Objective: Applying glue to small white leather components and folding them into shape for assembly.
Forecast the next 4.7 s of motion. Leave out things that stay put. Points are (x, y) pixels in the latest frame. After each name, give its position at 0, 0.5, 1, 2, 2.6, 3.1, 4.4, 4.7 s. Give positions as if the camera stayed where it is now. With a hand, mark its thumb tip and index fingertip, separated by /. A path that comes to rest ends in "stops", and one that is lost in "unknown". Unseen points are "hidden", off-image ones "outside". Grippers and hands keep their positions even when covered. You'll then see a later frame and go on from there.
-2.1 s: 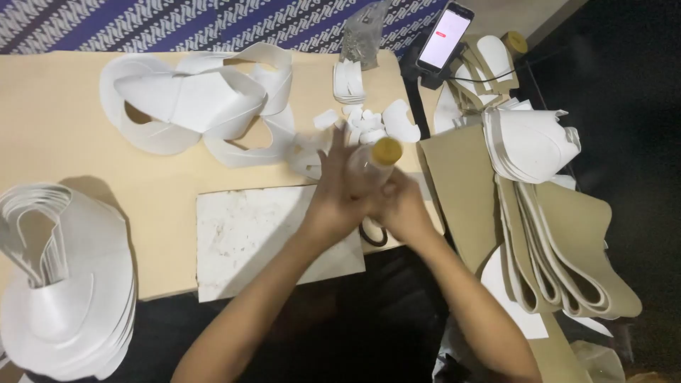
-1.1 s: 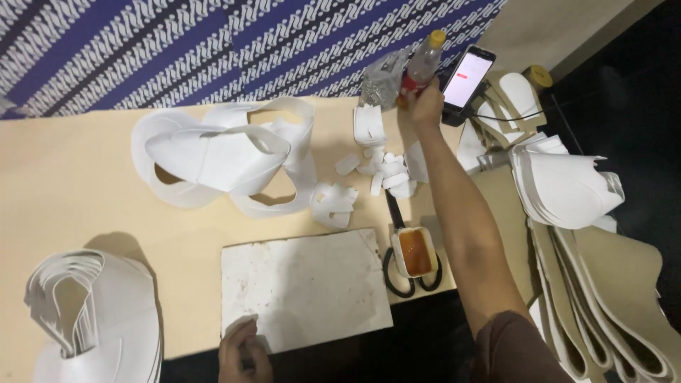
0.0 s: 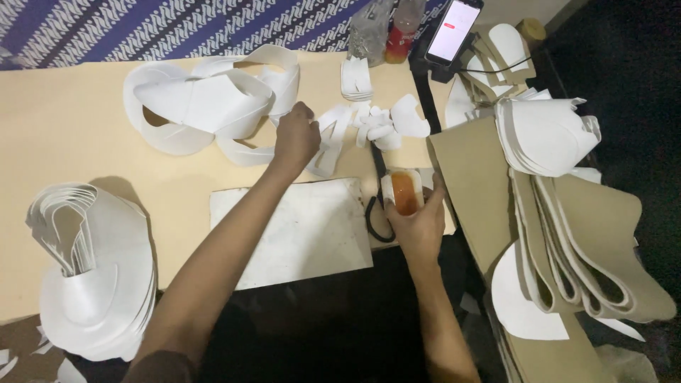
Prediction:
small tub of amber glue: (403, 193) (407, 201) (391, 212) (356, 224) stops
small stack of white U-shaped leather pieces: (330, 140) (327, 154) (313, 189) (289, 225) (282, 242) stops
white U-shaped leather piece: hidden hidden hidden hidden (266, 234) (301, 252) (338, 321) (337, 315)
left hand: (312, 122)/(308, 116) (324, 161)/(307, 156) (314, 194)/(295, 200) (305, 246)/(299, 241) (268, 241)/(267, 237) (314, 278)/(315, 228) (344, 307)/(354, 306) (347, 305)/(353, 309)
right hand: (388, 204)/(439, 175) (393, 212)/(439, 180) (376, 225)/(423, 189) (349, 237)/(362, 209) (379, 254)/(380, 232) (375, 252)/(382, 239) (374, 321)/(359, 291) (389, 310)/(376, 287)

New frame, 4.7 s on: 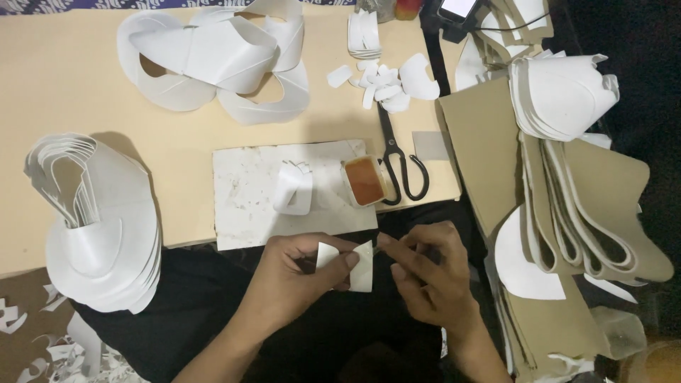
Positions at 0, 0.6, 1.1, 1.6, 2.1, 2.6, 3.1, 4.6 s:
white U-shaped leather piece: (346, 266) (346, 258) (342, 249) (340, 244) (342, 260) (335, 249) (340, 241) (322, 229)
left hand: (356, 256)/(362, 261) (355, 243)/(363, 252) (346, 228)/(355, 239) (345, 237)/(353, 233) (349, 250)/(356, 249) (340, 234)/(348, 237) (353, 244)/(352, 253) (325, 219)/(329, 204)
right hand: (398, 263)/(385, 240) (393, 261)/(369, 241) (398, 272)/(370, 253) (361, 265)/(378, 216) (377, 269)/(371, 229) (371, 268)/(355, 241) (366, 261)/(372, 226) (377, 255)/(362, 238)

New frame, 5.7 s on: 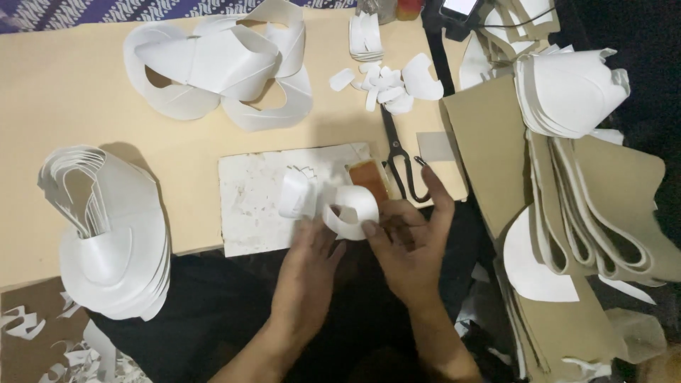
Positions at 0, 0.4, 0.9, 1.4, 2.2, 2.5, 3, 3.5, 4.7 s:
white U-shaped leather piece: (351, 212) (341, 249) (331, 251) (330, 251) (341, 282) (347, 283) (352, 262) (344, 237) (343, 234)
left hand: (304, 217)/(336, 197) (345, 264)/(357, 245) (344, 244)/(343, 252) (340, 249)/(328, 263) (356, 280)/(356, 285) (360, 279)/(362, 283) (361, 251)/(368, 254) (343, 221)/(346, 206) (348, 221)/(355, 215)
right hand: (368, 227)/(425, 175) (364, 238)/(387, 180) (357, 203)/(367, 182) (383, 219)/(383, 211) (390, 278)/(363, 259) (393, 274)/(356, 254) (414, 274)/(376, 253) (407, 270)/(383, 242) (389, 284)/(376, 246)

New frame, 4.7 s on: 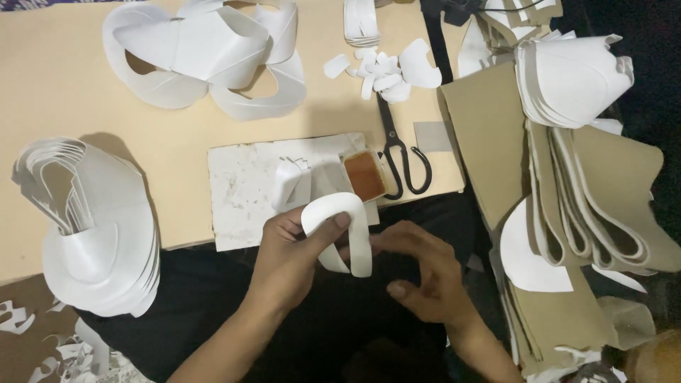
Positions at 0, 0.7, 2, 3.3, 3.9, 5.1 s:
white U-shaped leather piece: (338, 230) (335, 236) (318, 212) (222, 158) (220, 168) (220, 168)
left hand: (344, 217)/(350, 210) (347, 239)/(352, 223) (331, 212)/(328, 195) (243, 166)/(216, 157) (313, 219)/(297, 184) (286, 199)/(282, 193)
right hand: (387, 283)/(373, 243) (379, 260)/(361, 226) (376, 258)/(356, 241) (388, 236)/(385, 216) (344, 206)/(366, 171) (377, 216)/(385, 190)

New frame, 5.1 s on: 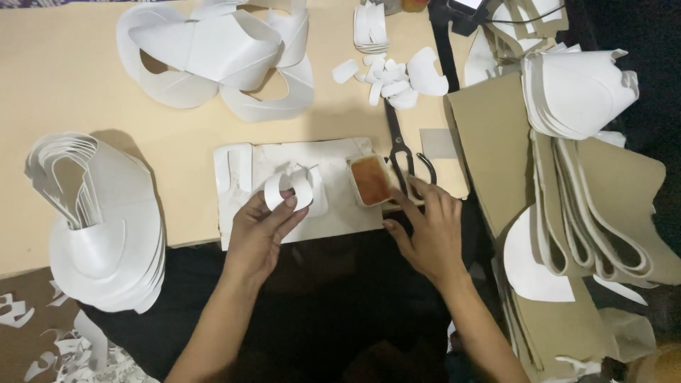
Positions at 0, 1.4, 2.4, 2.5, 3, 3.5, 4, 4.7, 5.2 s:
white U-shaped leather piece: (288, 189) (351, 266) (347, 255) (347, 251) (349, 259) (354, 260) (344, 242) (342, 226) (345, 226)
left hand: (294, 200)/(291, 193) (359, 253)/(367, 252) (355, 233)/(360, 250) (353, 228)/(357, 241) (360, 257)/(364, 250) (363, 254)/(371, 248) (344, 228)/(353, 226) (336, 214)/(341, 193) (339, 214)/(345, 196)
right hand: (383, 220)/(393, 194) (386, 271)/(372, 243) (404, 275)/(376, 266) (384, 285)/(383, 250) (389, 273)/(370, 238) (394, 251)/(370, 235) (403, 267)/(376, 253) (393, 251)/(380, 223) (402, 240)/(380, 219)

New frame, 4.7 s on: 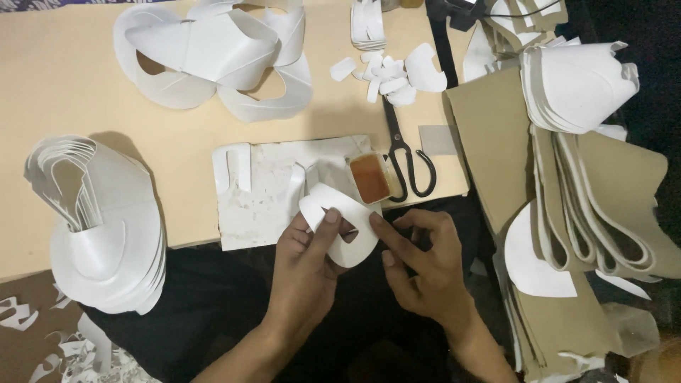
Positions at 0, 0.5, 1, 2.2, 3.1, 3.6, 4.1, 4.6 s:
white U-shaped leather piece: (340, 224) (343, 224) (334, 209) (352, 280) (348, 273) (337, 244) (317, 231) (330, 242)
left hand: (334, 213)/(339, 192) (337, 212)/(343, 195) (322, 200)/(329, 185) (363, 281)/(365, 286) (360, 269)/(366, 268) (346, 232)/(350, 232) (326, 225)/(329, 222) (343, 241)/(343, 232)
right hand: (391, 248)/(378, 221) (400, 237)/(378, 217) (388, 268)/(389, 232) (396, 269)/(367, 251) (413, 239)/(389, 242) (423, 244)/(395, 244) (360, 201)/(368, 178) (383, 219)/(391, 202)

